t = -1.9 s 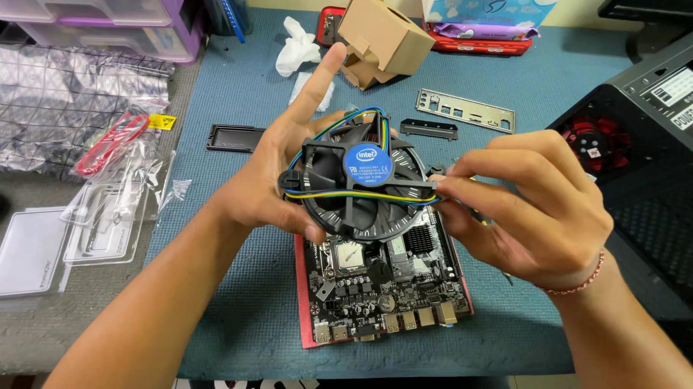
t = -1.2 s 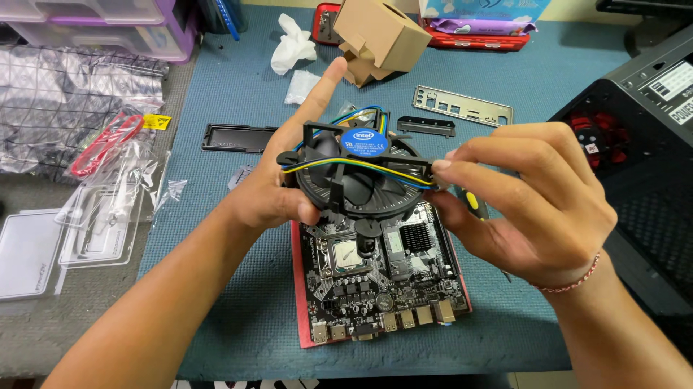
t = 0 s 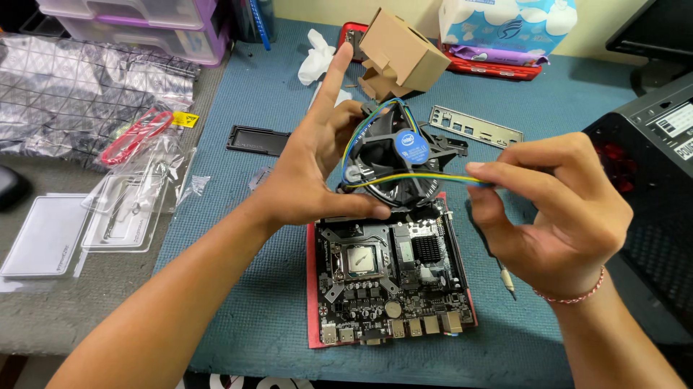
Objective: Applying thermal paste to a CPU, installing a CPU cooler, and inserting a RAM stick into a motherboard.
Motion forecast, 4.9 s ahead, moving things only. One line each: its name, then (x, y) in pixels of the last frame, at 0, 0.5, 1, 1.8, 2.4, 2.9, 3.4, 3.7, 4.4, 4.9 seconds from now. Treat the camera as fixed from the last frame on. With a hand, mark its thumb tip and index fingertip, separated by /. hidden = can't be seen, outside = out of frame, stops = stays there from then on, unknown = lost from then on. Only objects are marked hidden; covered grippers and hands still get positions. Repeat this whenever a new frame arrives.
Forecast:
Intel CPU cooler fan: (395, 159) (387, 140) (400, 154) (381, 126) (365, 111) (378, 124) (369, 114) (309, 181) (331, 264) (386, 216)
left hand: (387, 214)/(338, 44) (400, 196)/(318, 39) (401, 207)/(332, 47) (404, 176)/(324, 47) (389, 156)/(340, 70) (397, 174)/(347, 67) (401, 159)/(320, 69) (353, 224)/(235, 158) (328, 313)/(321, 323) (370, 308)/(246, 318)
right hand: (480, 183)/(478, 169) (513, 190)/(533, 172) (528, 156)/(511, 98) (457, 209)/(429, 211) (478, 167)/(451, 155) (485, 173)/(483, 169) (440, 190)/(463, 163) (427, 182)/(416, 170) (334, 336)/(325, 193) (377, 276)/(364, 153)

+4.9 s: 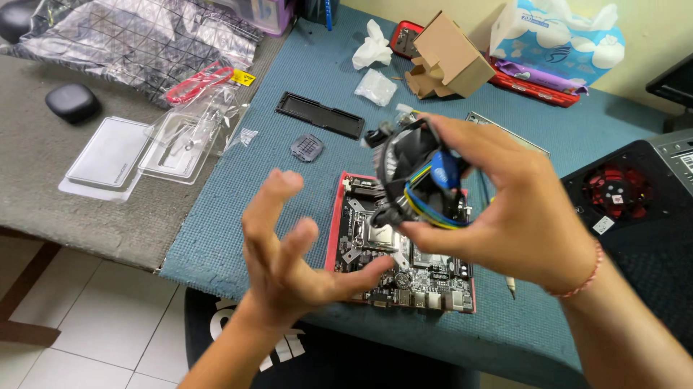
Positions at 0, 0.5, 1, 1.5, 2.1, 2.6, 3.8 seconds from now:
Intel CPU cooler fan: (422, 178) (395, 218) (400, 230) (411, 228) (417, 230) (411, 234) (410, 229)
black motherboard: (404, 249) (404, 249) (404, 249) (398, 244) (403, 237) (410, 231) (388, 245)
left hand: (390, 258)/(304, 222) (374, 112)/(379, 64) (342, 160)/(360, 165) (346, 191)/(349, 188) (355, 182)/(355, 183) (348, 163)/(355, 155) (363, 244)/(336, 185)
right hand: (403, 230)/(415, 120) (377, 256)/(389, 178) (387, 272)/(397, 189) (398, 273)/(409, 188) (394, 279)/(415, 184) (387, 276)/(414, 191) (384, 278)/(420, 188)

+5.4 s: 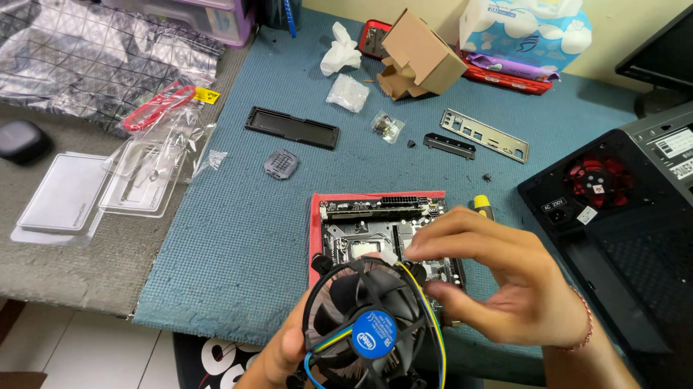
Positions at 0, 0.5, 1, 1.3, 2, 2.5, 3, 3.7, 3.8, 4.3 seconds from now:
Intel CPU cooler fan: hidden (358, 328) (362, 318) (411, 345) (404, 337) (395, 317) (372, 265) (366, 261) stops
right hand: (431, 287)/(413, 257) (425, 292)/(410, 273) (439, 262)/(406, 236) (417, 275)/(409, 257) (363, 268)/(394, 276) (351, 293)/(337, 238) (326, 358)/(375, 341) (366, 342)/(347, 339) (365, 344)/(347, 340) (369, 340)/(360, 336)

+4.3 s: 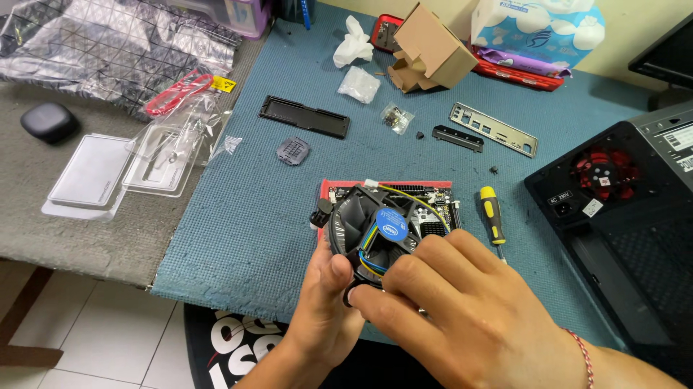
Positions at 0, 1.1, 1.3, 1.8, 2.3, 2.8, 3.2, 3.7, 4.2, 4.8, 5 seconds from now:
Intel CPU cooler fan: (375, 233) (365, 241) (368, 248) (363, 249) (364, 248) (380, 248) (380, 262) (380, 241) (386, 248) (393, 266) (392, 265)
left hand: (342, 259)/(376, 213) (320, 274)/(361, 210) (322, 281)/(368, 215) (314, 279)/(361, 226) (310, 277)/(364, 223) (344, 279)/(382, 209) (348, 292)/(383, 217) (283, 248)/(351, 194) (332, 237)/(323, 205) (331, 247)/(336, 233) (322, 244)/(336, 243)
right hand: (381, 303)/(372, 303) (436, 306)/(446, 258) (418, 300)/(437, 274) (426, 297)/(432, 271) (433, 285)/(425, 268) (444, 320)/(435, 201) (396, 327)/(343, 199) (380, 303)/(341, 180) (396, 314)/(353, 200) (423, 337)/(354, 231) (423, 336)/(357, 230)

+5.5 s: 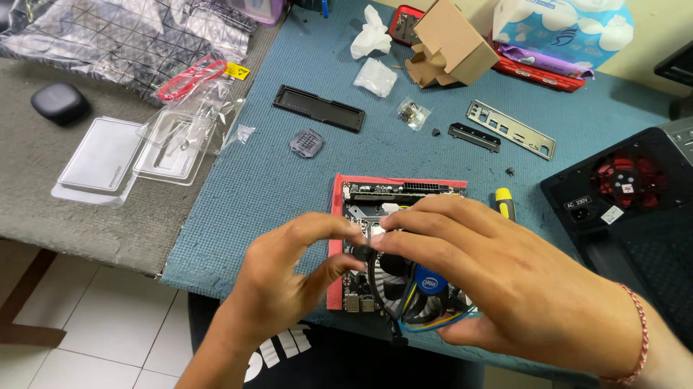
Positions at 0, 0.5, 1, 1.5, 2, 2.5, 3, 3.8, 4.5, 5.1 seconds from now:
Intel CPU cooler fan: (416, 281) (416, 283) (409, 298) (410, 321) (397, 336) (394, 326) (354, 288) (367, 237) (363, 212) (382, 231)
left hand: (359, 263)/(349, 231) (356, 269)/(341, 246) (357, 349)/(392, 223) (352, 377)/(408, 247) (329, 379)/(416, 254) (322, 368)/(413, 249) (321, 371)/(385, 282) (323, 275)/(379, 204) (346, 251)/(368, 196) (353, 279)/(395, 202)
right hand: (439, 349)/(383, 241) (438, 348)/(383, 247) (420, 364)/(382, 266) (461, 240)/(429, 226) (485, 260)/(421, 254) (445, 261)/(426, 229) (495, 333)/(449, 319) (428, 362)/(411, 317) (364, 297)/(396, 276) (413, 330)/(391, 200)

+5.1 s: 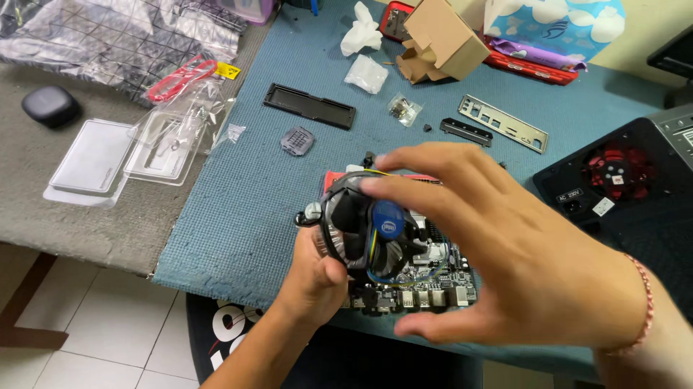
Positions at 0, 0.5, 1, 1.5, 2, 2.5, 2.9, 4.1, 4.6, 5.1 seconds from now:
Intel CPU cooler fan: (368, 225) (378, 251) (380, 253) (398, 206) (375, 233) stops
left hand: (337, 272)/(383, 196) (329, 291)/(376, 172) (333, 289)/(368, 174) (295, 205)/(268, 159) (303, 211)/(286, 169) (305, 213)/(285, 169) (306, 216)/(295, 175) (317, 225)/(335, 198) (318, 222)/(329, 203) (345, 261)/(340, 230)
right hand: (401, 323)/(373, 193) (392, 306)/(347, 191) (383, 300)/(327, 204) (388, 253)/(370, 166) (362, 278)/(350, 205) (360, 272)/(350, 203) (366, 280)/(353, 205) (373, 276)/(375, 205) (372, 278)/(366, 198) (365, 271)/(367, 199)

